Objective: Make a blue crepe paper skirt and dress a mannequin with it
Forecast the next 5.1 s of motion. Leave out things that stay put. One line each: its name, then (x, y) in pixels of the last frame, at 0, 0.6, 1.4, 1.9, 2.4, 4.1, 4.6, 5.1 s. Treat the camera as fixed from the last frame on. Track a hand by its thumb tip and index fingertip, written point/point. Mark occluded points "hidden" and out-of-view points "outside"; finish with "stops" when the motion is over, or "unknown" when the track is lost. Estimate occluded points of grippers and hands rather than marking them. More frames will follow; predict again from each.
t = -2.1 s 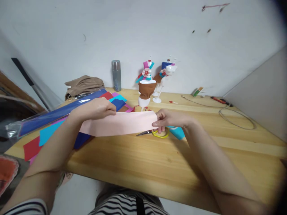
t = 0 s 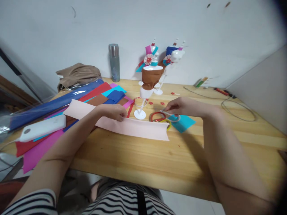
pale pink crepe paper: (117, 125) (118, 127) (117, 131) (119, 132) (119, 132) (119, 132) (121, 133) (122, 136)
red and yellow scissors: (157, 119) (155, 122) (188, 110) (181, 115) (173, 126) (178, 147) stops
thin white tape roll: (172, 116) (165, 113) (165, 113) (165, 113) (165, 113) (158, 110) stops
left hand: (120, 120)/(121, 120) (126, 123)/(127, 121) (129, 125)/(123, 124) (129, 126)/(125, 124) (128, 126)/(126, 124) (129, 126)/(127, 125) (127, 124)/(125, 123) (120, 119)/(115, 121)
right hand: (166, 114)/(167, 115) (161, 123)/(155, 122) (180, 118)/(171, 110) (171, 120)/(171, 117) (167, 131)/(167, 128) (163, 116)/(161, 119) (154, 138)/(157, 141) (156, 137)/(162, 141)

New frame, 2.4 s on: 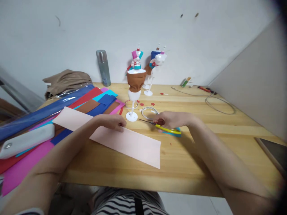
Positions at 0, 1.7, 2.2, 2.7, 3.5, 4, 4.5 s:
pale pink crepe paper: (111, 137) (111, 136) (113, 137) (113, 140) (128, 120) (138, 123) (143, 112)
red and yellow scissors: (159, 125) (160, 146) stops
left hand: (120, 130)/(117, 128) (121, 129)/(119, 129) (118, 127)/(116, 127) (110, 124)/(105, 126) (120, 112)/(119, 114) (126, 127)/(126, 131) (123, 112)/(122, 120)
right hand: (158, 131)/(157, 128) (153, 116)/(152, 119) (146, 139)/(149, 142) (148, 138)/(153, 141) (163, 114)/(162, 113) (175, 109)/(174, 110) (191, 102)/(169, 101)

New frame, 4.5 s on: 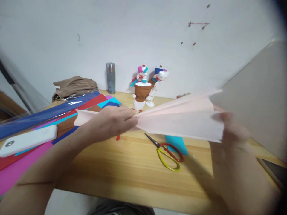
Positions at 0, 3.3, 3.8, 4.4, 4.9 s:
pale pink crepe paper: (148, 121) (171, 142) (165, 127) (165, 116) (156, 114)
left hand: (131, 119)/(128, 126) (149, 149)/(152, 152) (145, 139)/(165, 120) (139, 138)/(160, 111) (128, 124)/(150, 89)
right hand: (194, 115)/(172, 112) (167, 140)/(152, 134) (176, 127)/(174, 129) (160, 128)/(157, 128) (169, 116)/(168, 112)

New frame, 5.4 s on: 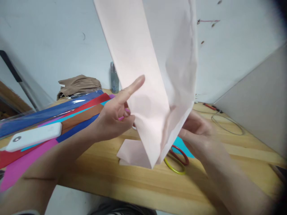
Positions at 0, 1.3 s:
pale pink crepe paper: (157, 110) (141, 131)
left hand: (137, 119)/(145, 84) (106, 92)/(106, 87)
right hand: (169, 128)/(168, 110) (151, 146)/(144, 133)

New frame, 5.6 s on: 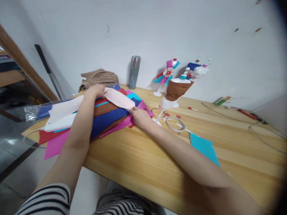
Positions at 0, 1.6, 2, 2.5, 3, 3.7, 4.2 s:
pale pink crepe paper: (100, 99) (79, 110) (74, 111) stops
magenta crepe paper: (105, 131) (106, 120) (106, 115) (105, 116) (107, 116) (109, 116) (110, 114)
stack of blue, brown, red and turquoise crepe paper: (102, 113) (103, 113) (102, 110) (103, 111) (99, 112) (95, 113) (95, 113)
right hand: (135, 115)/(130, 114) (131, 97)/(126, 98) (132, 96)/(127, 91) (132, 104)/(129, 90) (132, 103)/(127, 94) (135, 109)/(133, 102) (137, 104)/(140, 97)

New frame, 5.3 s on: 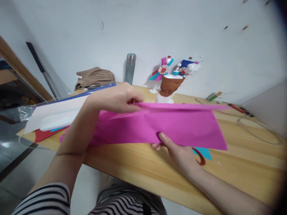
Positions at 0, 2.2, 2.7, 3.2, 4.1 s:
red and yellow scissors: (197, 156) (184, 144) (189, 140) (193, 136) (192, 137)
magenta crepe paper: (146, 125) (142, 151) stops
stack of blue, brown, red and turquoise crepe paper: (52, 132) (52, 132) (52, 132) (52, 132) (90, 111)
left hand: (139, 107)/(131, 110) (149, 132)/(145, 133) (145, 129)/(148, 130) (143, 129)/(144, 133) (119, 102)/(116, 101)
right hand: (158, 133)/(158, 146) (191, 150)/(185, 145) unknown

